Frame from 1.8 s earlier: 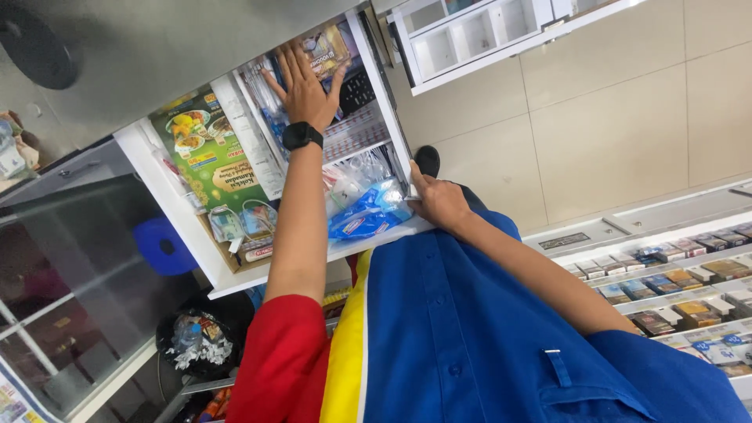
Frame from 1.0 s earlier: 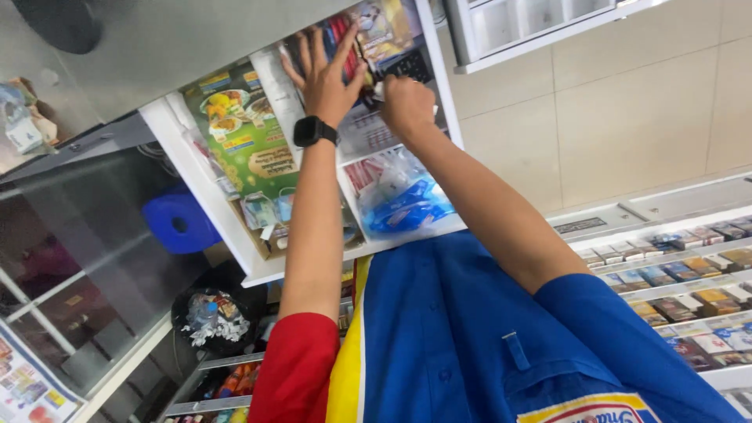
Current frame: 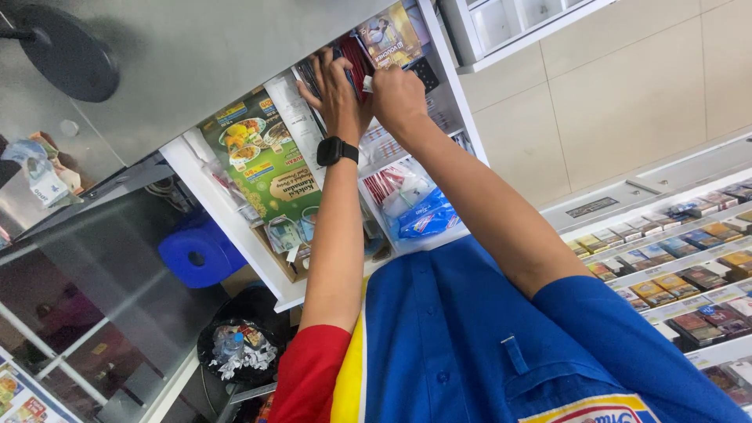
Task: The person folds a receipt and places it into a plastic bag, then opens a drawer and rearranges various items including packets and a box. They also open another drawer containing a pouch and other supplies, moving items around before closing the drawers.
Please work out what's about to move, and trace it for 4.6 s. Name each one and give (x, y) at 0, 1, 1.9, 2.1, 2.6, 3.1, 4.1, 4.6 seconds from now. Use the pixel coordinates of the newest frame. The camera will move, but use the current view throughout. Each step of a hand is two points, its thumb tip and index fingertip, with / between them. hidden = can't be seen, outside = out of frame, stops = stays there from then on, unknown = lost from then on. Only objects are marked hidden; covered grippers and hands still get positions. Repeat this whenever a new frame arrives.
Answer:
white paper receipt: (368, 83) (363, 81) (377, 110) (390, 120) (424, 145) (495, 188) (499, 200) (506, 199)
bunch of red card packets: (354, 62) (349, 57) (354, 71) (355, 71) hidden hidden (365, 78) (365, 78)
left hand: (361, 101)/(352, 72) (369, 99)/(351, 77) (370, 86)/(355, 46) (370, 87)/(355, 45) (400, 81)/(386, 41) (393, 66)/(387, 31) (406, 136)/(406, 130) (413, 132)/(406, 127)
right hand: (384, 94)/(386, 89) (377, 82)/(368, 55) (387, 107)/(375, 73) (395, 108)/(375, 75) (424, 159)/(415, 118) (475, 194)/(484, 172) (490, 185)/(481, 177) (496, 186)/(490, 187)

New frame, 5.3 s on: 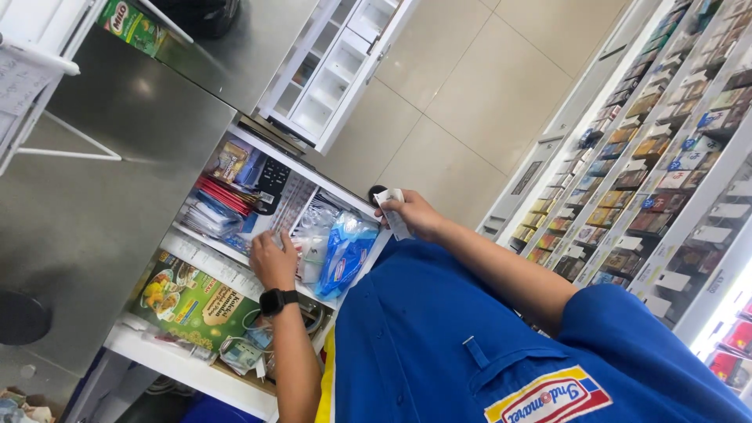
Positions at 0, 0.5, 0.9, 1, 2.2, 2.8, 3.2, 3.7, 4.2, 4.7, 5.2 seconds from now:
white paper receipt: (394, 213) (383, 213) (387, 213) (388, 213) (388, 209) (389, 211) (390, 211) (391, 204) (384, 197) (398, 192) (375, 185)
left hand: (286, 234)/(275, 234) (297, 224)/(281, 239) (296, 224)/(280, 238) (295, 225)/(280, 239) (253, 256)/(251, 255) (254, 250)/(247, 248) (260, 249)/(250, 245) (251, 243)/(251, 242) (333, 218)/(320, 200) (380, 175)/(381, 165) (355, 178)/(349, 171)
right hand: (378, 204)/(375, 211) (373, 205)/(363, 207) (376, 204)/(368, 205) (377, 203)/(368, 206) (378, 202)/(370, 203) (378, 203)/(371, 204) (378, 202)/(371, 203) (380, 196)/(374, 198) (375, 186)/(364, 187) (375, 185)/(372, 186) (375, 198)/(374, 207)

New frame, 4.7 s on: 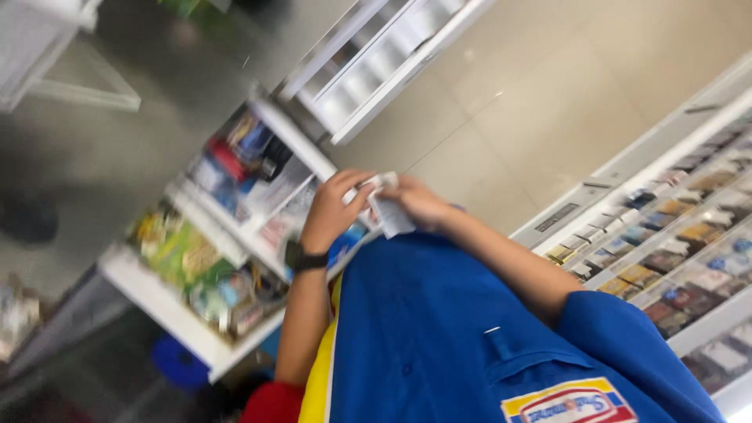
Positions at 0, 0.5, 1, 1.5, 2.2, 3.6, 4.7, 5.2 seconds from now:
white paper receipt: (389, 206) (364, 193) (373, 220) (375, 194) (387, 191) (411, 194) (387, 195) (385, 194)
clear plastic bag: (298, 221) (298, 221) (298, 221) (298, 221) (306, 214) (310, 211) (313, 204) (314, 201)
left hand: (372, 185)/(376, 175) (346, 180)/(342, 171) (352, 209)/(348, 201) (305, 228)/(300, 219) (308, 243)/(292, 231) (295, 171)/(294, 171) (303, 215)/(292, 201) (318, 216)/(308, 195)
right hand: (370, 190)/(369, 190) (359, 207)/(357, 215) (356, 236)/(361, 234) (369, 200)/(375, 211) (379, 194)/(377, 204) (402, 195)/(398, 199) (381, 201)/(381, 211) (377, 200)/(379, 209)

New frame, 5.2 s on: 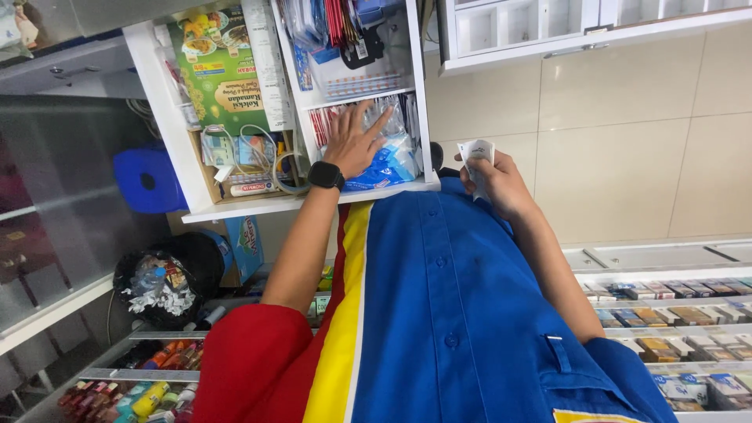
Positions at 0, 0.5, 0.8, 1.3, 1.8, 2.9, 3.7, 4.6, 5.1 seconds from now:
white paper receipt: (478, 161) (463, 151) (462, 148) (468, 149) (478, 159) (488, 160) (386, 175) (464, 165) (439, 201)
clear plastic bag: (382, 120) (366, 123) (359, 124) (311, 64) (317, 63) (333, 71) (326, 70) stops
white drawer with green leaflet and packets: (288, 103) (288, 103) (288, 103) (288, 103) (288, 103) (288, 103) (288, 103) (303, 118) (302, 106)
left hand: (381, 138)/(387, 110) (356, 137)/(344, 140) (333, 131)/(332, 127) (297, 78)/(299, 74) (308, 82)/(311, 73) (353, 85)/(344, 65) (368, 174)/(366, 156) (219, 163)/(209, 151) (226, 173)/(217, 160)
right hand: (466, 162)/(461, 172) (447, 145)/(445, 163) (445, 143)/(440, 157) (453, 145)/(448, 155) (464, 154)/(457, 159) (475, 157)/(465, 162) (399, 178)/(376, 164) (438, 169)/(447, 166) (423, 201)/(430, 214)

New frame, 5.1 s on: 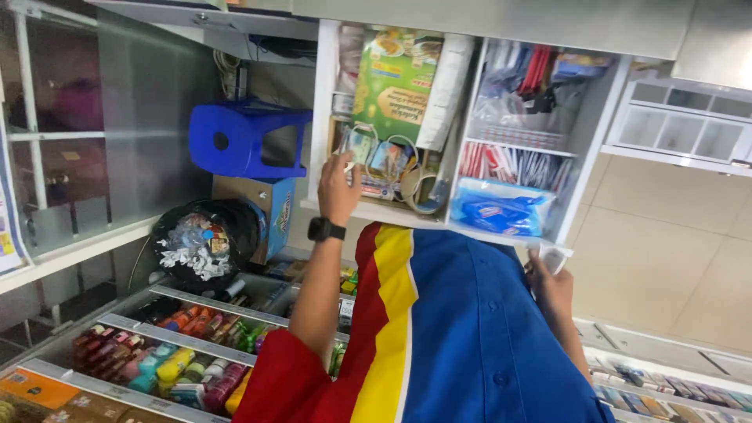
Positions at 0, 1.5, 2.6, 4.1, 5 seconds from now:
white paper receipt: (550, 258) (554, 242) (675, 358) outside outside
white drawer with green leaflet and packets: (456, 132) (454, 141) (443, 81) hidden hidden
stack of blue banknotes: (376, 155) (330, 145) (667, 329) outside outside
left hand: (354, 169)/(352, 154) (320, 158)/(307, 138) (525, 228)/(497, 218) outside outside
right hand: (534, 254)/(534, 267) (521, 239)/(529, 241) (673, 326)/(673, 327) outside outside

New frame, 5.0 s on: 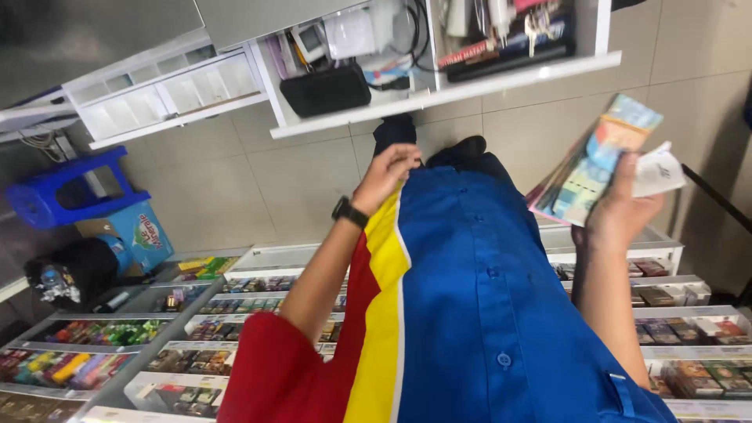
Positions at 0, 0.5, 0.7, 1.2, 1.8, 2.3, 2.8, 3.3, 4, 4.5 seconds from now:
white paper receipt: (657, 172) (645, 131) (618, 136) (599, 182) (592, 187) (602, 184) (599, 187) (599, 186) (588, 184) (407, 43)
stack of blue banknotes: (599, 161) (583, 127) (558, 139) (550, 194) (545, 199) (557, 197) (555, 199) (557, 199) (541, 195) (351, 61)
white drawer with remote and paper rolls: (435, 41) (435, 41) (435, 41) (434, 99) (430, 104) stops
lilac fabric pouch: hidden hidden hidden hidden (339, 43) (343, 26) (338, 40) (345, 22) (334, 29) (334, 27)
bundle of red banknotes: hidden hidden hidden hidden (311, 55) (311, 55) (311, 55) (332, 20) (340, 47) (328, 71)
left hand: (411, 155)/(417, 147) (364, 145)/(364, 129) (391, 157)/(392, 147) (407, 191)/(406, 187) (414, 190)/(412, 179) (356, 53)/(338, 26) (370, 86)/(365, 86) (344, 39)/(337, 7) (371, 46)/(365, 37) (379, 73)/(367, 34)
right hand: (631, 156)/(636, 155) (611, 118)/(614, 119) (588, 124)/(591, 122) (555, 177)/(567, 161) (559, 181)/(562, 177) (572, 182)/(573, 172) (569, 184)/(570, 176) (570, 184)/(573, 177) (557, 181)/(559, 184) (381, 54)/(404, 12)

